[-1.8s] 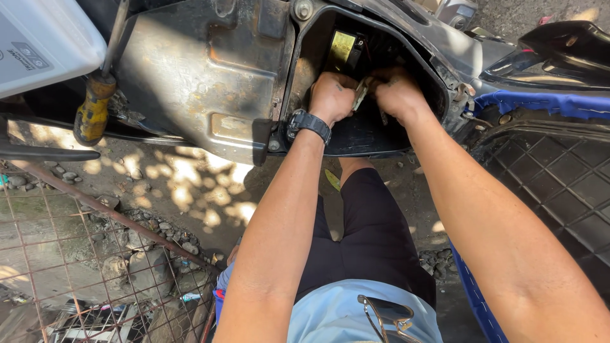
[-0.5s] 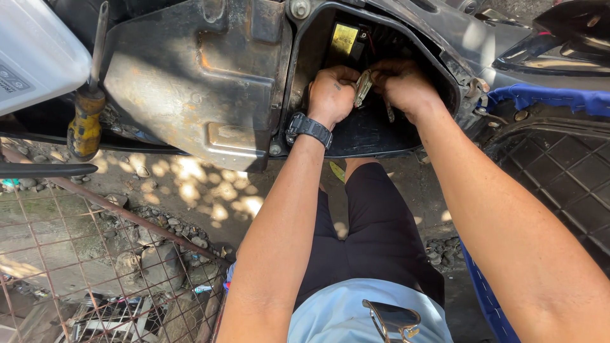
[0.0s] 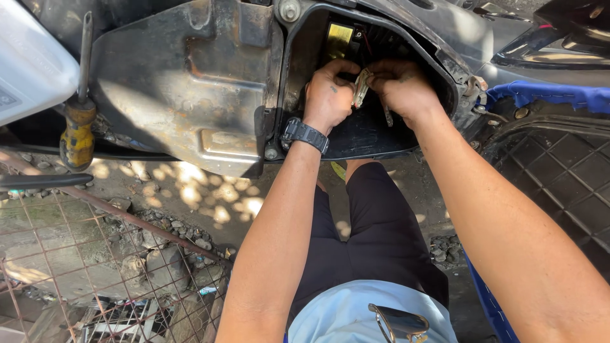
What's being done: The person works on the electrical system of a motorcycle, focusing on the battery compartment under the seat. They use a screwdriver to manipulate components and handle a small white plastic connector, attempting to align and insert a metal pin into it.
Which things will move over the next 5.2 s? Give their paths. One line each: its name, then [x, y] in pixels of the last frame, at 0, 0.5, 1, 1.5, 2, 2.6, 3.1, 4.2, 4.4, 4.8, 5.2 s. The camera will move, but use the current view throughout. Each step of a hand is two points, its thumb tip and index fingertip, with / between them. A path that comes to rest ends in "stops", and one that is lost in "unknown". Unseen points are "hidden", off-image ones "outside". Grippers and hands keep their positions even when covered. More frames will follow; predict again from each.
left hand: [348, 87]/[360, 74] [347, 88]/[363, 78] [348, 87]/[367, 79] [351, 90]/[366, 77] [349, 88]/[367, 56] [354, 77]/[369, 62] [354, 75]/[368, 61] [356, 73]/[371, 66] [354, 75]/[369, 70] [355, 80]/[368, 53] [357, 107]/[370, 90]

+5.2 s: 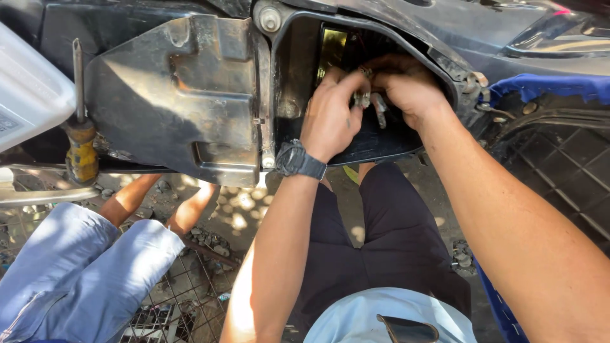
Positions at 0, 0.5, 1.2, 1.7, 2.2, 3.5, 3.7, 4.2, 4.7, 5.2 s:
red wires with metal terminals: [379, 111] [371, 114] [366, 115] [365, 117] [367, 118] stops
left hand: [354, 109]/[366, 91] [359, 97]/[365, 92] [353, 94]/[358, 101] [353, 95]/[358, 97] [355, 101]/[366, 90] [353, 91]/[360, 94] [351, 89]/[359, 93] [360, 97]/[362, 88] [363, 91]/[362, 91] [352, 80]/[356, 77]
right hand: [370, 82]/[366, 68] [354, 79]/[362, 70] [362, 82]/[365, 71] [363, 84]/[366, 71] [358, 83]/[373, 70] [363, 83]/[371, 69] [364, 84]/[370, 70] [363, 82]/[371, 72] [362, 81]/[371, 72] [356, 84]/[363, 75]

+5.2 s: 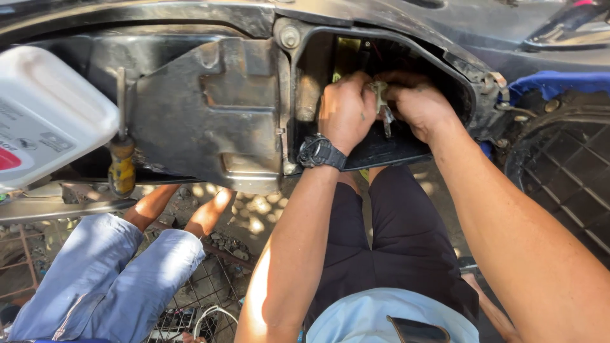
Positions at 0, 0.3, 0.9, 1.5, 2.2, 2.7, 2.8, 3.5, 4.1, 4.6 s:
white plastic fuse holder: [378, 93] [377, 89] [393, 88] [395, 96] [289, 172] [211, 228] [194, 239] [168, 133] stops
red wires with metal terminals: [387, 120] [387, 119] [384, 116] [371, 108] [246, 238] [246, 238] [246, 238] [368, 112] [374, 99] [376, 85]
left hand: [367, 87]/[371, 83] [371, 94]/[372, 86] [361, 99]/[366, 88] [360, 111]/[366, 93] [180, 314]/[176, 301] [183, 278]/[182, 269] [184, 256]/[183, 249] [240, 174]/[237, 152] [367, 103]/[362, 95] [368, 102]/[365, 93]
right hand: [371, 89]/[377, 79] [373, 89]/[382, 75] [396, 87]/[393, 66] [406, 96]/[403, 72] [250, 234]/[185, 248] [157, 266]/[139, 253] [185, 253]/[168, 235] [379, 112]/[370, 95] [391, 100]/[389, 86] [380, 89]/[379, 84]

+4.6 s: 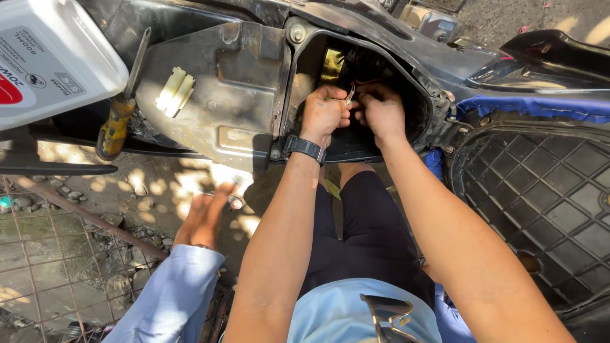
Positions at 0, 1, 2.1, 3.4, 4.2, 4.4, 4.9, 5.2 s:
small glass tube fuse: [350, 94] [355, 94] [352, 94] [364, 96] [360, 93] stops
red wires with metal terminals: [358, 88] [362, 84] [364, 81] [367, 80] [365, 76] stops
left hand: [348, 104]/[346, 97] [347, 99]/[348, 102] [341, 104]/[345, 108] [361, 87]/[356, 81] [354, 87]/[359, 93] [358, 88]/[362, 93] [354, 89]/[360, 89] [359, 86]/[360, 88]
right hand: [359, 94]/[358, 91] [353, 92]/[348, 103] [358, 94]/[351, 101] [364, 102]/[364, 99] [365, 100]/[367, 95] [367, 99]/[369, 93] [368, 100]/[364, 91] [364, 94]/[363, 88]

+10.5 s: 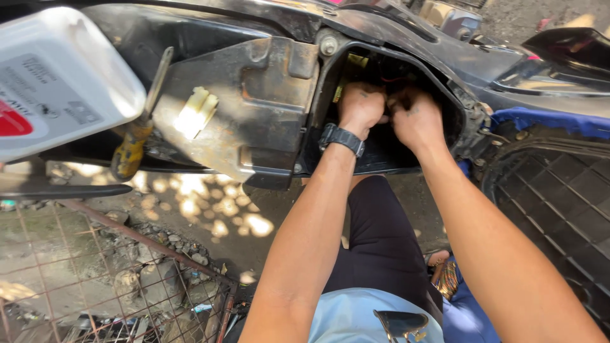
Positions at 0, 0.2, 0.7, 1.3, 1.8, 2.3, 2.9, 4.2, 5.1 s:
small glass tube fuse: hidden hidden hidden [386, 100] [397, 117] [415, 144] outside outside outside
red wires with metal terminals: [391, 82] [393, 83] [393, 80] [381, 87] [382, 89] [380, 99] stops
left hand: [390, 92]/[385, 89] [390, 98]/[383, 98] [388, 87]/[378, 85] [382, 95]/[373, 92] [372, 81]/[370, 93] [399, 150]/[395, 132] outside outside outside
right hand: [387, 98]/[393, 94] [391, 96]/[396, 92] [388, 99]/[391, 96] [393, 100]/[388, 93] [402, 101]/[391, 100] [424, 130]/[409, 127] outside outside outside

